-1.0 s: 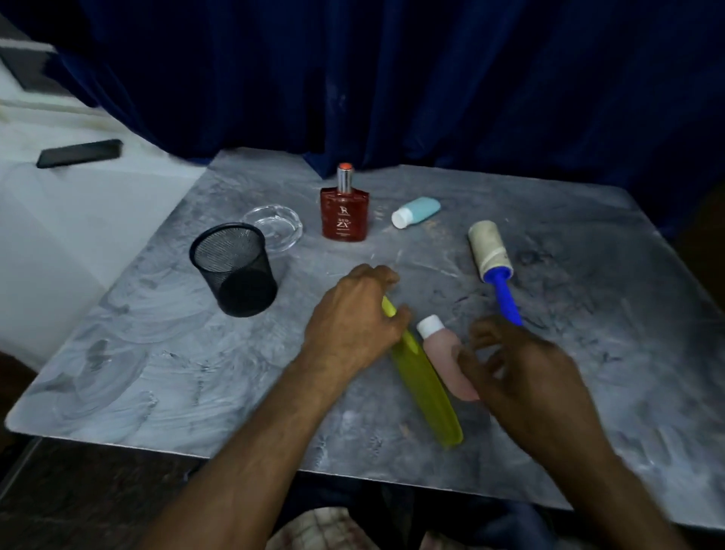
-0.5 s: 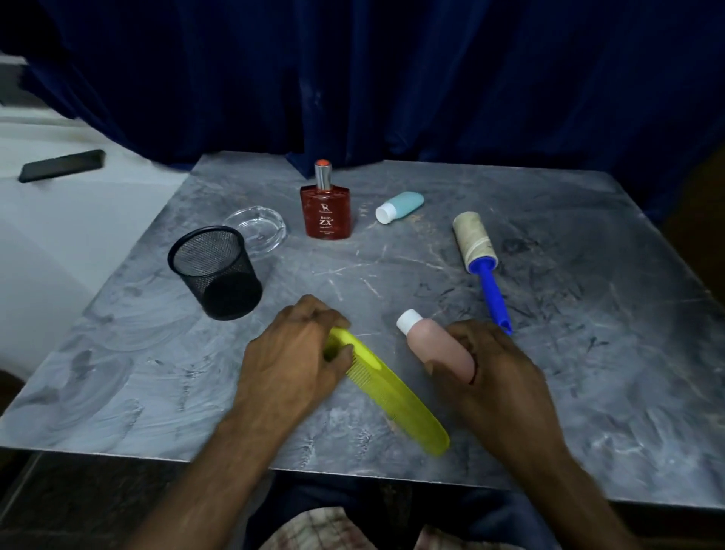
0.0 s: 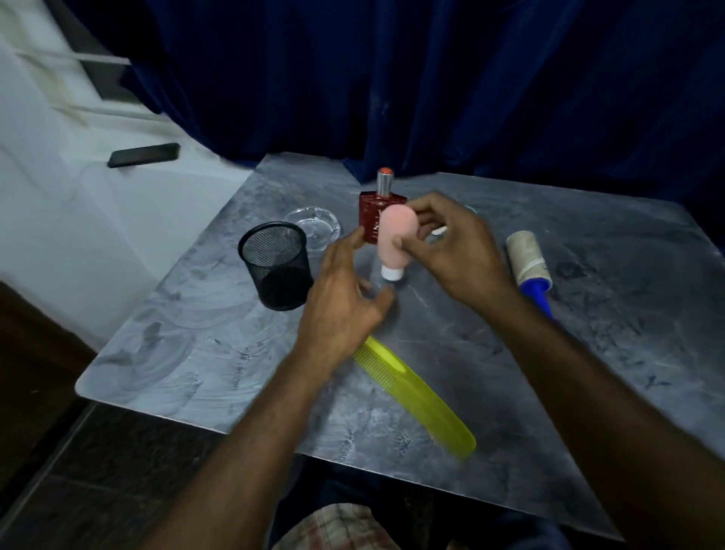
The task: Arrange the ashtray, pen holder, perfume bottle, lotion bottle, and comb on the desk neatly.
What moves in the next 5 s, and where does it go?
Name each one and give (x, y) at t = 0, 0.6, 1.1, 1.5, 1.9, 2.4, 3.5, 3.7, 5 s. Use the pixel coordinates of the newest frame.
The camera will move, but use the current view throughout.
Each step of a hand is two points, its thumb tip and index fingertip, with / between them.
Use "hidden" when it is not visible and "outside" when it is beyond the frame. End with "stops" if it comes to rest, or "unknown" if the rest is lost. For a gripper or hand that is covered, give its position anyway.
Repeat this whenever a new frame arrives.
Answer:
yellow-green comb: (412, 392) (412, 392) (412, 392) (412, 392) (412, 392) (412, 392) (412, 392) (412, 392) (396, 373)
pink lotion bottle: (397, 239) (370, 241) (374, 246) stops
light blue lotion bottle: (455, 220) (455, 220) (455, 220) (455, 220) (455, 220) (455, 220) (390, 288) (361, 274) (356, 278)
left hand: (391, 284)/(363, 228) (361, 281)/(359, 234) (371, 288)/(363, 237) (376, 289)/(361, 235) (376, 290)/(354, 235) (478, 222)/(488, 191) (392, 295)/(393, 269) (360, 282)/(360, 260) (346, 342)/(333, 319)
right hand: (397, 244)/(403, 220) (372, 238)/(375, 227) (376, 242)/(376, 226) (379, 247)/(378, 224) (378, 258)/(390, 218) (507, 301)/(528, 270) (402, 303)/(405, 292) (374, 286)/(379, 275) (382, 379)/(403, 355)

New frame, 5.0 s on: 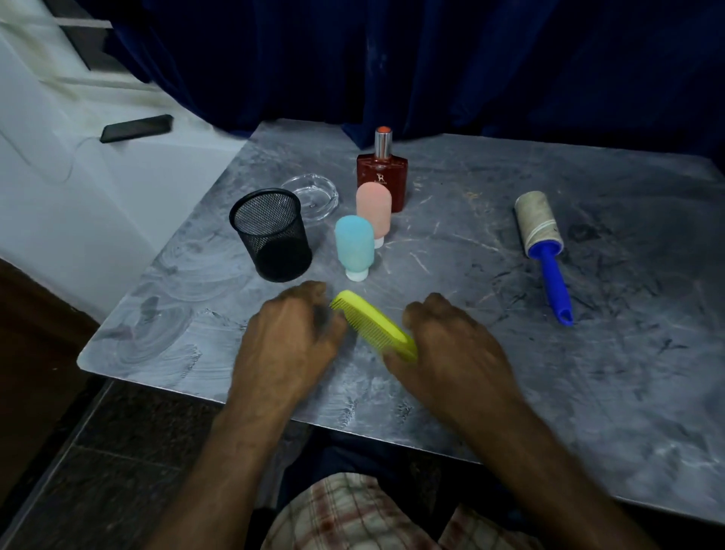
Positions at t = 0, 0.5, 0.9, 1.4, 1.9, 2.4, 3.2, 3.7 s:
yellow-green comb: (399, 342) (438, 349) (425, 255) (417, 256) stops
lint roller with blue handle: (545, 249) (545, 249) (545, 249) (545, 249) (545, 249) (545, 250) (466, 265) (465, 266)
left hand: (345, 311)/(332, 289) (403, 323)/(397, 279) (458, 333)/(443, 278) (455, 343)/(427, 288) (465, 338)/(440, 281) (540, 294)/(537, 273) (465, 309)/(454, 268) (470, 313)/(449, 264)
right hand: (384, 348)/(405, 324) (434, 337)/(451, 338) (443, 240)/(449, 220) (440, 242)/(433, 217) (443, 231)/(449, 209) (536, 273)/(545, 290) (457, 287)/(462, 296) (465, 280)/(472, 296)

